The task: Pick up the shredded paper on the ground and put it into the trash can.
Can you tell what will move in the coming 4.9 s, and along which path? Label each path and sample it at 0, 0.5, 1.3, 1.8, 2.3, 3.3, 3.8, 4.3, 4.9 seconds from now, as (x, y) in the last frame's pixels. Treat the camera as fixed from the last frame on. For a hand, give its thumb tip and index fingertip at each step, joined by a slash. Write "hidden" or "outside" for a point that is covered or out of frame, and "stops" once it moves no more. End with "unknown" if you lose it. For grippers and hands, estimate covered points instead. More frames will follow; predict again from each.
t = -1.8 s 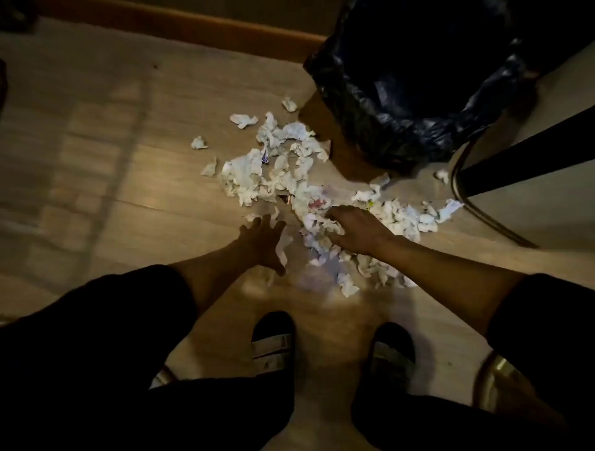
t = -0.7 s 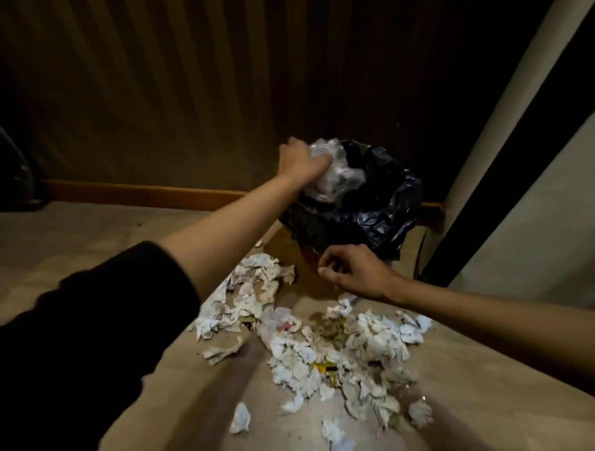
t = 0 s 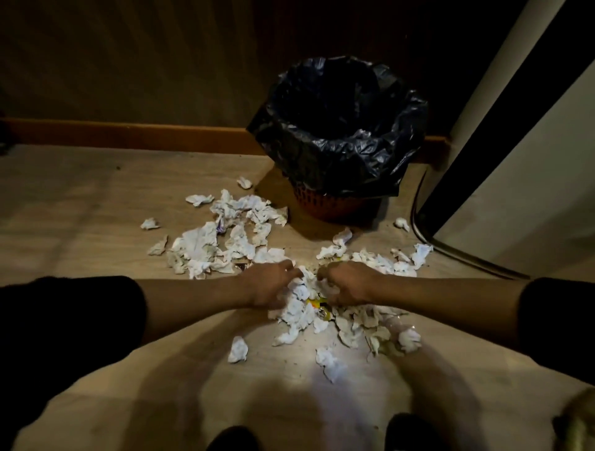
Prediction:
bunch of white paper scraps: (301, 296) (301, 285) (279, 281) (284, 203) (326, 34) hidden hidden hidden hidden
bunch of paper scraps with yellow wrapper: (370, 272) (370, 272) (370, 272) (370, 272) (370, 272) (370, 272) (362, 275) (348, 280) (347, 275)
left hand: (285, 300)/(296, 275) (293, 281)/(282, 276) (258, 276)/(259, 262) (264, 190)/(270, 201) (307, 4)/(308, 9) (345, 240)/(345, 241) (351, 302)/(371, 278) (328, 247)/(342, 244) (329, 261)/(326, 250)
right hand: (328, 299)/(320, 279) (326, 283)/(333, 275) (305, 286)/(296, 279) (307, 199)/(300, 191) (361, 47)/(363, 45) (393, 231)/(386, 229) (378, 277)/(372, 267) (393, 261)/(378, 256) (370, 267)/(366, 255)

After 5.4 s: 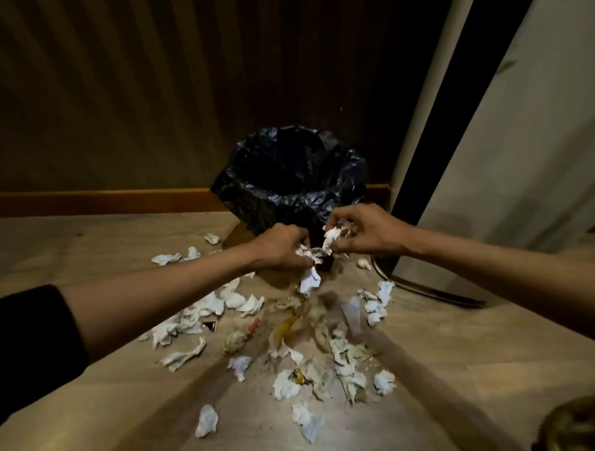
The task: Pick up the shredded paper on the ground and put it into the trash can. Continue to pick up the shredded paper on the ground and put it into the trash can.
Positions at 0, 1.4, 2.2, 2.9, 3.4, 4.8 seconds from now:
bunch of paper scraps with yellow wrapper: (319, 249) hidden (301, 189) stops
handful of white paper scraps: (344, 321) (344, 321) (339, 313) (347, 309) (349, 318) (329, 282)
left hand: (312, 260)/(307, 249) (311, 204)/(316, 188) (322, 303)/(317, 280) (327, 306)/(320, 303) (333, 319)/(329, 316) (320, 281)/(327, 269)
right hand: (333, 245)/(329, 233) (343, 216)/(338, 213) (362, 279)/(359, 267) (371, 294)/(364, 284) (364, 317)/(344, 301) (349, 291)/(343, 278)

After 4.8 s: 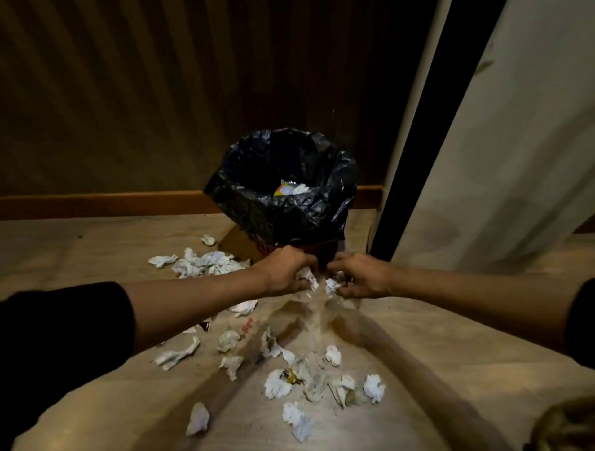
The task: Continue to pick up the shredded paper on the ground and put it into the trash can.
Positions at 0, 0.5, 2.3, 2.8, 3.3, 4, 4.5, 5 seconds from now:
handful of white paper scraps: (319, 282) (292, 169) (278, 190) (278, 190) (278, 190) (278, 190) hidden hidden
wad of paper scraps with foil: (285, 379) (285, 379) (292, 361) (293, 378) (295, 398) (250, 241) (270, 155) hidden
small wad of white paper scraps: (346, 389) (346, 389) (347, 358) (351, 364) (356, 369) (283, 230) (284, 153) hidden
left hand: (309, 281)/(316, 269) (275, 164)/(269, 159) (288, 365)/(288, 353) unknown
right hand: (338, 290)/(332, 278) (303, 179)/(309, 166) (352, 363)/(337, 349) unknown

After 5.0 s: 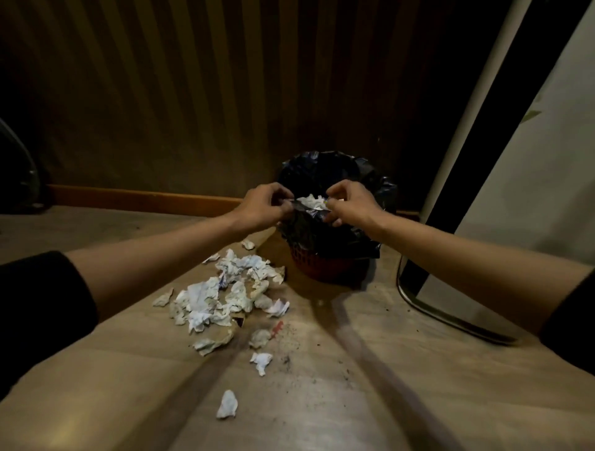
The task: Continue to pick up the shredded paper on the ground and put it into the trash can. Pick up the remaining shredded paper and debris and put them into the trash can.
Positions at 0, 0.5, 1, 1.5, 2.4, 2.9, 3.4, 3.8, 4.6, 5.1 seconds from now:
large bunch of crumpled paper: (205, 303) (205, 303) (205, 303) (216, 301) (211, 305) (212, 305) (217, 321) (221, 320) (225, 276) (261, 190)
left hand: (289, 206)/(292, 199) (239, 304)/(237, 306) (212, 354)/(211, 342) (206, 322)/(201, 318) (212, 295)/(196, 295) (207, 309)/(196, 294) (205, 322)/(195, 319) (216, 322)/(212, 310) (216, 272)/(210, 269) (246, 181)/(244, 184)
right hand: (329, 204)/(329, 193) (287, 292)/(281, 288) (261, 332)/(250, 329) (245, 310)/(245, 307) (274, 309)/(273, 305) (271, 299)/(249, 280) (272, 302)/(266, 296) (276, 301)/(272, 292) (270, 275)/(270, 267) (276, 191)/(277, 186)

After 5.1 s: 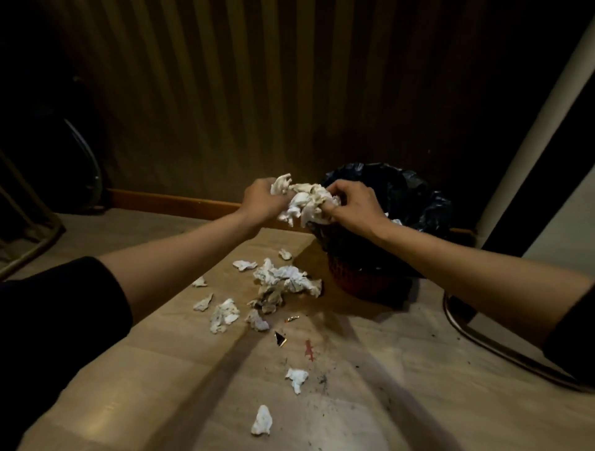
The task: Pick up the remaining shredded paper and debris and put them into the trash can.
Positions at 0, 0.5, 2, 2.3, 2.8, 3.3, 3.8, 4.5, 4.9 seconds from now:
large bunch of crumpled paper: (305, 202) (377, 200) (375, 217) stops
bunch of crumpled tissue scraps: (284, 279) (284, 279) (284, 279) (274, 288) (274, 288) (272, 287) (292, 295) (286, 280) (298, 214)
left hand: (294, 193)/(292, 196) (377, 173)/(362, 176) (228, 312)/(227, 304) (261, 309)/(258, 293) (253, 319)/(265, 295) (253, 317)/(255, 304) (271, 305)/(280, 287) (268, 271)/(260, 262) (291, 213)/(282, 217)
right hand: (324, 204)/(325, 199) (408, 198)/(404, 180) (310, 292)/(309, 292) (291, 287)/(290, 270) (292, 286)/(298, 274) (291, 288)/(294, 284) (306, 311)/(310, 301) (311, 293)/(315, 283) (313, 233)/(322, 215)

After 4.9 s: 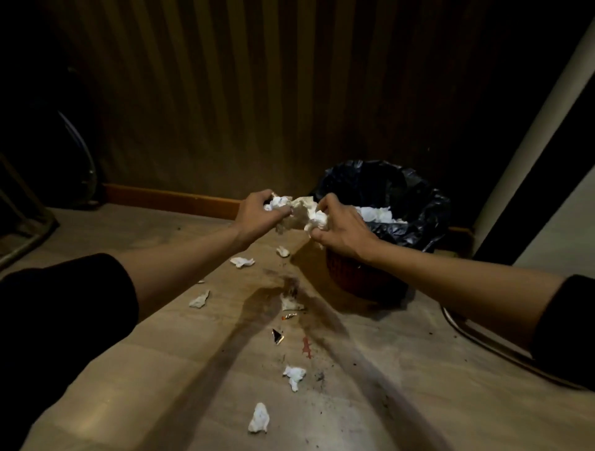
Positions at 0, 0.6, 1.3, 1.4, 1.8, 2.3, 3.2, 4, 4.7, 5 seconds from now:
bunch of crumpled tissue scraps: (297, 210) (376, 185) (365, 214) stops
oval white paper scrap: (258, 418) (258, 418) (258, 418) (258, 418) (258, 418) (263, 419) (204, 301) (196, 285) (226, 276) (243, 270)
jagged white paper scrap: (294, 376) (294, 376) (294, 376) (294, 376) (294, 376) (290, 377) (299, 322) (279, 301) (289, 277) (287, 270)
left hand: (291, 209)/(281, 213) (369, 173)/(360, 182) (337, 202)/(338, 194) (317, 224)/(319, 220) (265, 347)/(271, 347) (262, 425)/(268, 409) (210, 304)/(204, 302) (202, 289)/(190, 272) (232, 280)/(229, 265) (245, 274)/(242, 268)
right hand: (312, 230)/(321, 211) (376, 189)/(391, 183) (388, 197)/(388, 194) (362, 214)/(361, 214) (302, 317)/(297, 312) (293, 374)/(291, 371) (300, 321)/(297, 313) (288, 302)/(284, 298) (296, 280)/(296, 278) (291, 275)/(294, 272)

